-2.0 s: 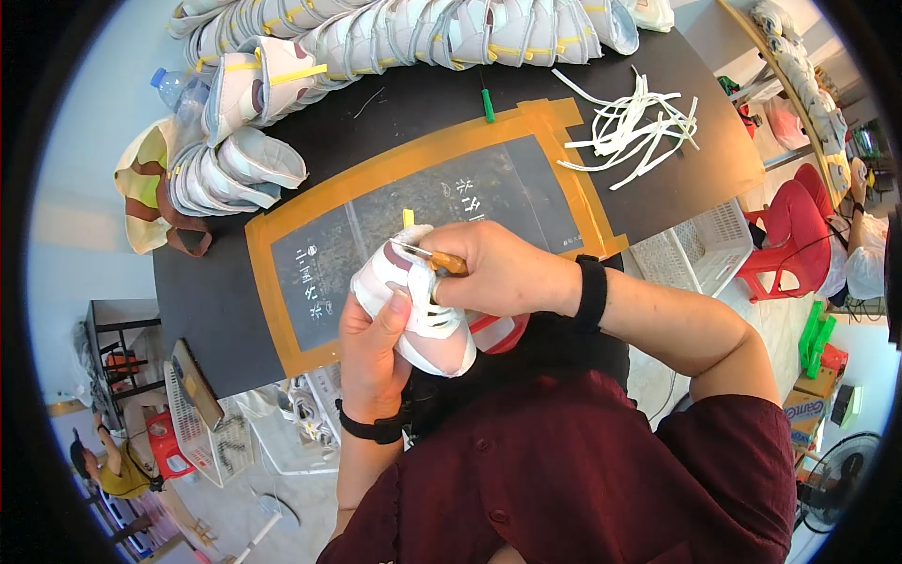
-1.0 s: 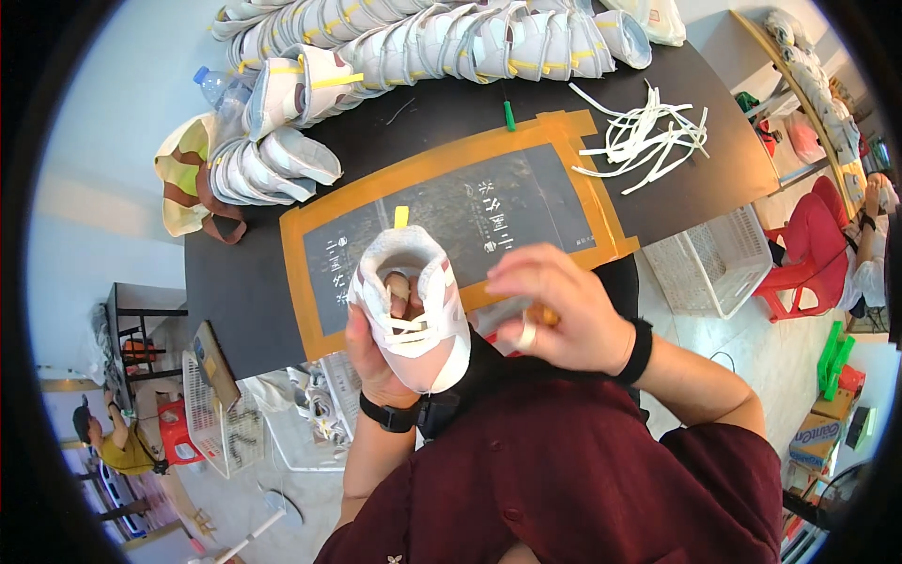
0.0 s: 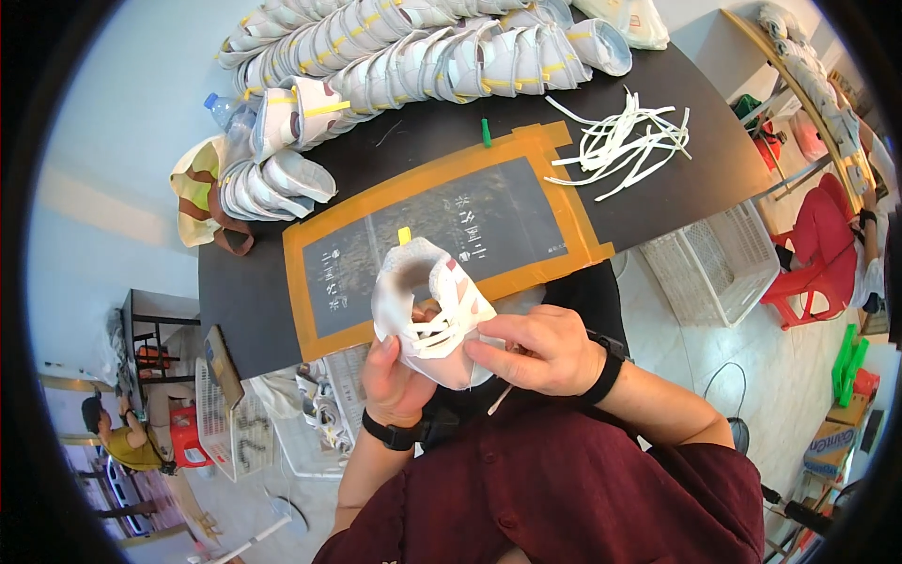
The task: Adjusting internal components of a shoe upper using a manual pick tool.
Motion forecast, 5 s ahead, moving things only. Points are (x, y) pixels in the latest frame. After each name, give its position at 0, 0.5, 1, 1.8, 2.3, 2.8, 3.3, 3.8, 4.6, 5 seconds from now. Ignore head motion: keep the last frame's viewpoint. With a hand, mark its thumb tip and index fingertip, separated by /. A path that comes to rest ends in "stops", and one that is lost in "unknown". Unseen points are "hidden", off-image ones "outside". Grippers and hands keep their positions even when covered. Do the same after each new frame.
white and pink shoe upper: (430, 310) (428, 314) (445, 250) (464, 253) (469, 251) (465, 252) (457, 249) (363, 351) (365, 333) (398, 290)
pick tool with orange wooden handle: (500, 399) (497, 400) (518, 277) (483, 295) (479, 299) (477, 297) (476, 282) (532, 341) (504, 354) (433, 291)
left hand: (381, 343)/(411, 305) (381, 343)/(418, 294) (450, 302)/(424, 261) (426, 270)/(439, 252) (449, 236)/(454, 226) (455, 235)/(452, 229) (429, 224)/(454, 198) (342, 305)/(341, 284) (354, 286)/(348, 264) (376, 240)/(396, 219)
right hand: (501, 359)/(472, 350) (493, 362)/(467, 355) (483, 275)/(488, 272) (502, 299)/(489, 273) (503, 302)/(489, 276) (499, 297)/(489, 276) (504, 301)/(486, 271) (509, 336)/(489, 309) (475, 346)/(450, 322) (445, 293)/(408, 265)

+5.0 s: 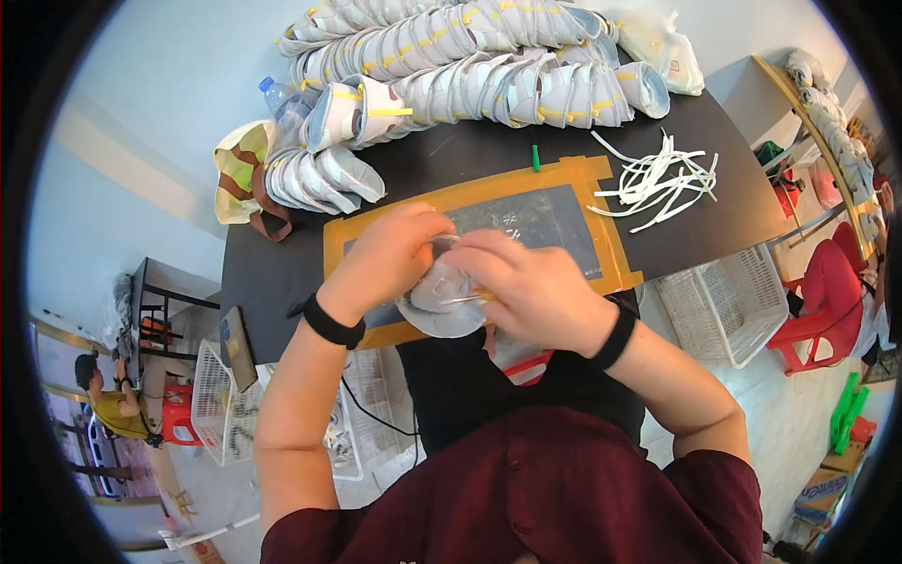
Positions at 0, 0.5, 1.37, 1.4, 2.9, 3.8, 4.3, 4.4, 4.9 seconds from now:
white and pink shoe upper: (443, 292) (447, 289) (447, 268) (446, 270) (448, 278) (446, 276) (447, 274) (445, 274) (453, 273)
pick tool with orange wooden handle: (479, 296) (462, 300) hidden hidden (473, 222) (476, 250) (477, 264) (475, 266) (468, 261)
left hand: (423, 243)/(445, 226) (440, 248)/(461, 233) (452, 318)/(464, 293) (457, 337)/(468, 307) (462, 336)/(472, 292) (467, 334)/(473, 294) (467, 329)/(471, 297) (464, 328)/(469, 298) (437, 261)/(440, 241)
right hand: (490, 300)/(461, 268) (478, 292)/(463, 273) (488, 335)/(477, 301) (488, 338)/(477, 303) (475, 256)/(478, 221) (489, 287)/(488, 270) (483, 269)/(482, 263) (485, 268)/(483, 258) (495, 290)/(484, 267)

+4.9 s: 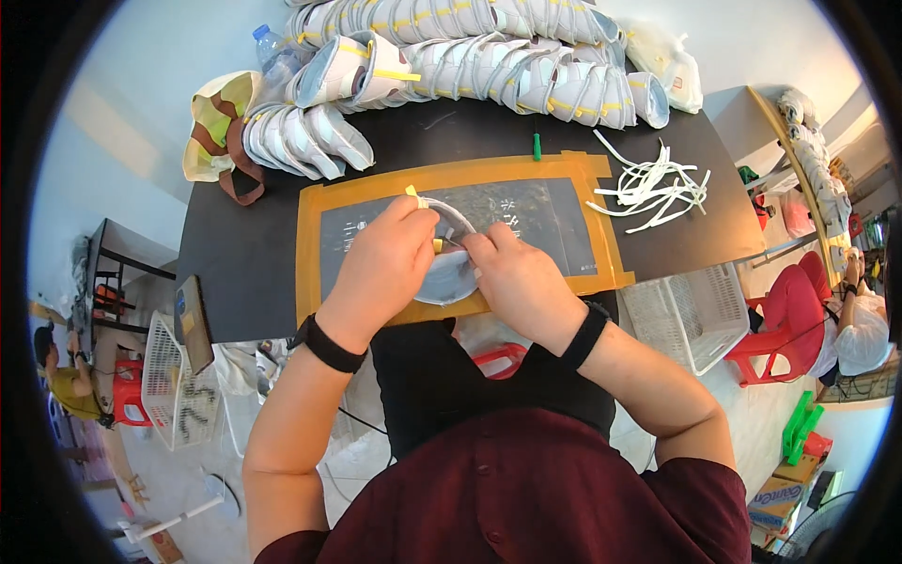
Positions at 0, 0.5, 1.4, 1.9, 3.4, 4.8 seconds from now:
pick tool with orange wooden handle: (458, 245) (462, 243) (470, 238) (446, 288) (432, 282) (429, 280)
left hand: (430, 242)/(436, 220) (438, 274)/(440, 235) (424, 258)/(425, 233) (435, 240)/(432, 222) (436, 230)/(433, 223) (430, 247)/(437, 244)
right hand: (483, 278)/(476, 253) (472, 271)/(471, 260) (450, 242)/(457, 221) (451, 298)/(458, 285) (437, 301)/(443, 251) (437, 301)/(449, 262)

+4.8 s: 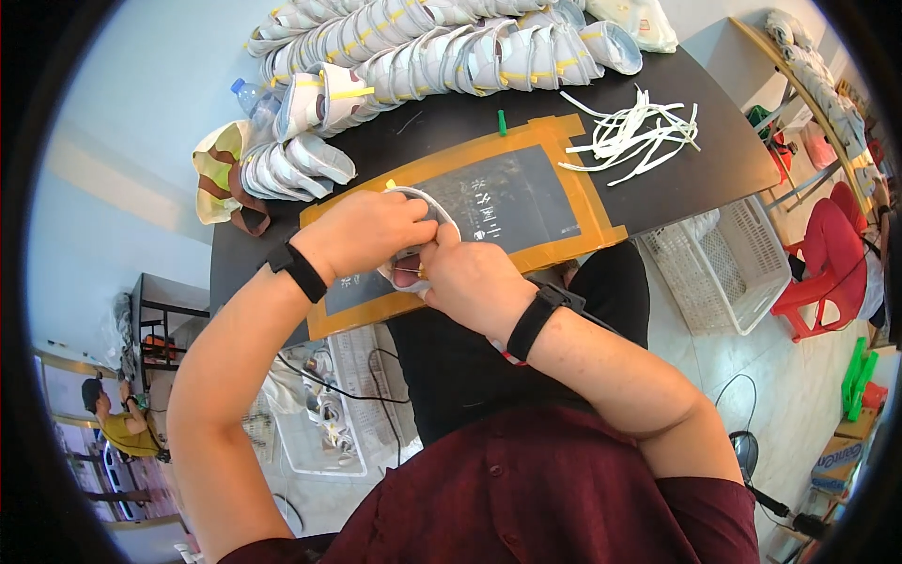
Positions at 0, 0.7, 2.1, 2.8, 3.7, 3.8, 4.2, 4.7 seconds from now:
left hand: (411, 240)/(417, 235) (411, 227)/(410, 220) (393, 234)/(399, 230) (384, 236)/(391, 228) (381, 234)/(392, 229) (381, 235)/(392, 230) (389, 239)/(389, 232) (381, 226)/(399, 209)
right hand: (432, 291)/(437, 252) (432, 292)/(432, 238) (434, 294)/(426, 251) (436, 290)/(424, 240) (438, 289)/(420, 242) (440, 290)/(420, 243) (434, 296)/(427, 251) (437, 293)/(413, 241)

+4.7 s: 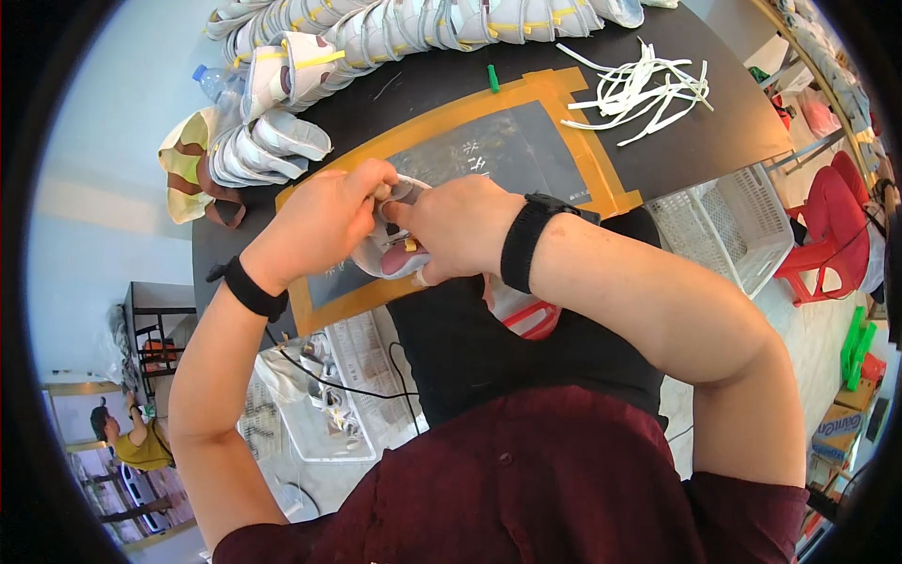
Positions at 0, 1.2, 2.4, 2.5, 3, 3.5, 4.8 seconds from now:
pick tool with orange wooden handle: (410, 244) (433, 273) (407, 287) (404, 289) (404, 295) (406, 290) hidden
left hand: (363, 205)/(382, 185) (365, 242)/(403, 190) (363, 240)/(361, 232) (362, 239)/(359, 230) (376, 241)/(372, 233) (376, 244)/(372, 236) (411, 313)/(405, 260)
right hand: (431, 274)/(401, 218) (460, 276)/(442, 244) (427, 292)/(408, 274) (425, 292)/(409, 275) (424, 290)/(420, 277) (424, 277)/(413, 253) (424, 260)/(424, 243)

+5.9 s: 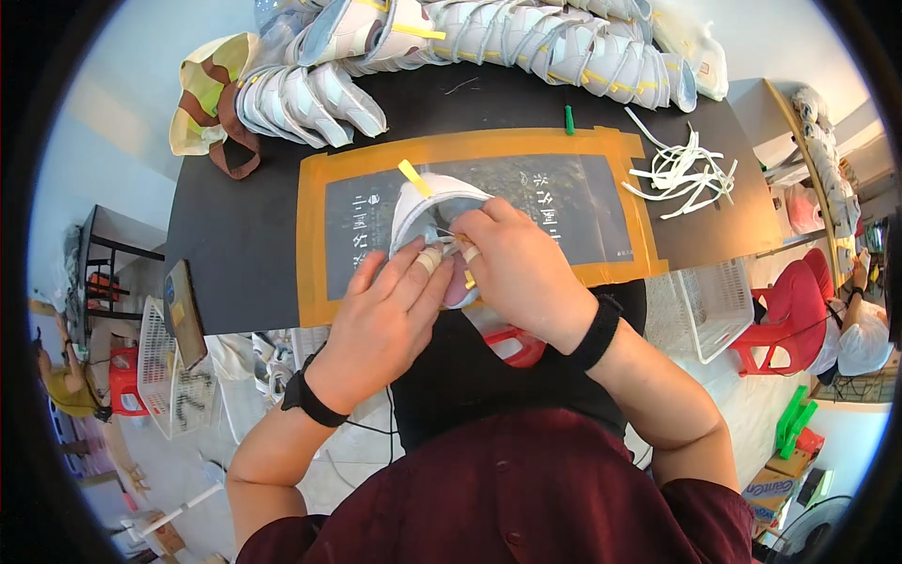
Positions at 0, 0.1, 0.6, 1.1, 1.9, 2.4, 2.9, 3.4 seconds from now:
white and pink shoe upper: (437, 233) (441, 232) (459, 240) (452, 239) (449, 238) (445, 239) (448, 240) (443, 232)
pick tool with orange wooden handle: (459, 238) (460, 238) (445, 282) (435, 281) (429, 271) (428, 269) hidden hidden
left hand: (426, 318)/(449, 265) (422, 313)/(447, 267) (408, 249)/(418, 231) (418, 249)/(419, 235) (421, 233)/(419, 222) (405, 224)/(409, 213) (408, 227)/(418, 215) (415, 212)/(422, 200)
right hand: (468, 251)/(467, 236) (478, 258)/(476, 238) (454, 310)/(458, 279) (453, 314)/(449, 275) (457, 307)/(445, 249) (448, 310)/(444, 259) (446, 306)/(443, 250) (444, 300)/(440, 239)

